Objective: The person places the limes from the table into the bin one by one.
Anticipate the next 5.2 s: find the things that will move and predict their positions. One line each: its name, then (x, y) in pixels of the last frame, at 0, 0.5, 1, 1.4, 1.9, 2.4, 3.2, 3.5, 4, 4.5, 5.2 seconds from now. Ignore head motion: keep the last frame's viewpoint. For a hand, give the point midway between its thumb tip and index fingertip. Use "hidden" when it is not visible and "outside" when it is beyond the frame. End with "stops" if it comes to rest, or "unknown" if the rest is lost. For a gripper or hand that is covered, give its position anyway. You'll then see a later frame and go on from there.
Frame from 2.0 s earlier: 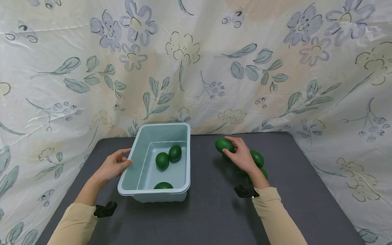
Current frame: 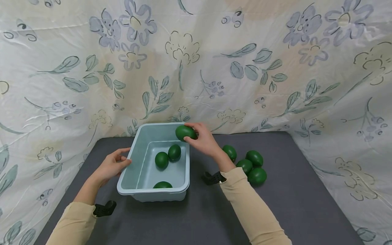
green lime: (185, 133) (173, 135) (164, 139) (160, 141) (171, 161) stops
right hand: (185, 132) (173, 134) (164, 138) (159, 140) (161, 140) (171, 139) (200, 144) (215, 146) (242, 150) (256, 158) (259, 170)

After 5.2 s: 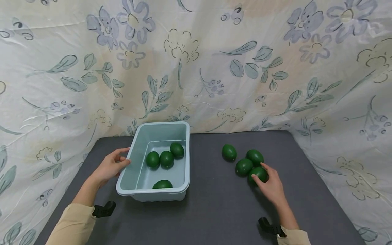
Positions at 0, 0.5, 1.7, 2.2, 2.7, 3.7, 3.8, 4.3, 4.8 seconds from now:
green lime: (258, 176) (258, 176) (258, 172) (254, 167) (241, 159) (220, 146) (217, 144) (206, 139) (192, 135)
right hand: (259, 170) (257, 172) (258, 169) (253, 164) (239, 156) (217, 143) (214, 142) (203, 137) (189, 133)

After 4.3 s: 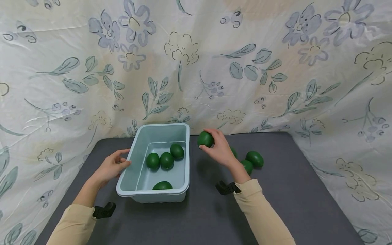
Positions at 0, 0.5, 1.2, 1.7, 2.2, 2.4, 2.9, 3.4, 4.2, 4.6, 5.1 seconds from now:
green lime: (206, 140) (192, 136) (173, 141) (162, 145) (155, 149) (155, 149) (155, 173) stops
right hand: (203, 138) (189, 134) (169, 139) (157, 144) (150, 148) (151, 147) (159, 143) (174, 141) (209, 143) (226, 147) (245, 148)

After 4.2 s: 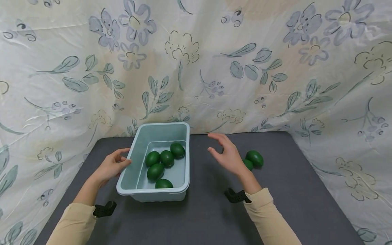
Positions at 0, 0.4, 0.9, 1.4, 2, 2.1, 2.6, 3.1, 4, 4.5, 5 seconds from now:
green lime: (255, 159) (255, 159) (255, 159) (255, 159) (254, 158) (254, 158) (254, 158) (256, 155) (245, 147) (235, 144) (222, 141)
right hand: (210, 143) (226, 146) (245, 148) (255, 150) (256, 153) (256, 153) (256, 154) (258, 151) (246, 143) (235, 141) (223, 138)

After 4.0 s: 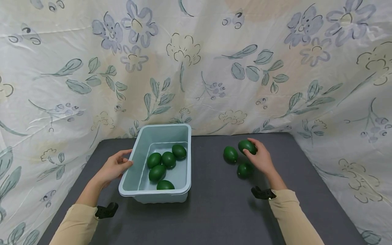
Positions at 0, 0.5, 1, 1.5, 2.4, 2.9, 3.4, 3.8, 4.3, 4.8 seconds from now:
green lime: (247, 148) (236, 145) (223, 142) (212, 138) (193, 137) (180, 140) (170, 145) (165, 148) (173, 183) (173, 183)
right hand: (248, 144) (237, 142) (224, 139) (213, 136) (193, 135) (180, 138) (169, 143) (165, 147) (169, 144) (177, 144)

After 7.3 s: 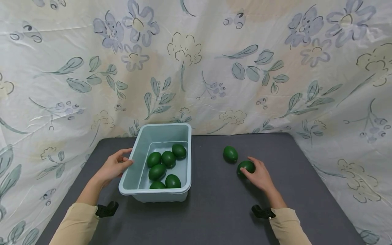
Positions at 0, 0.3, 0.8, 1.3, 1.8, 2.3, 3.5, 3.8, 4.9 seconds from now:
green lime: (246, 169) (245, 169) (245, 168) (244, 164) (240, 157) (233, 150) (211, 140) (204, 140) (179, 141)
right hand: (247, 163) (245, 164) (245, 164) (243, 160) (238, 153) (232, 146) (210, 137) (202, 136) (176, 138)

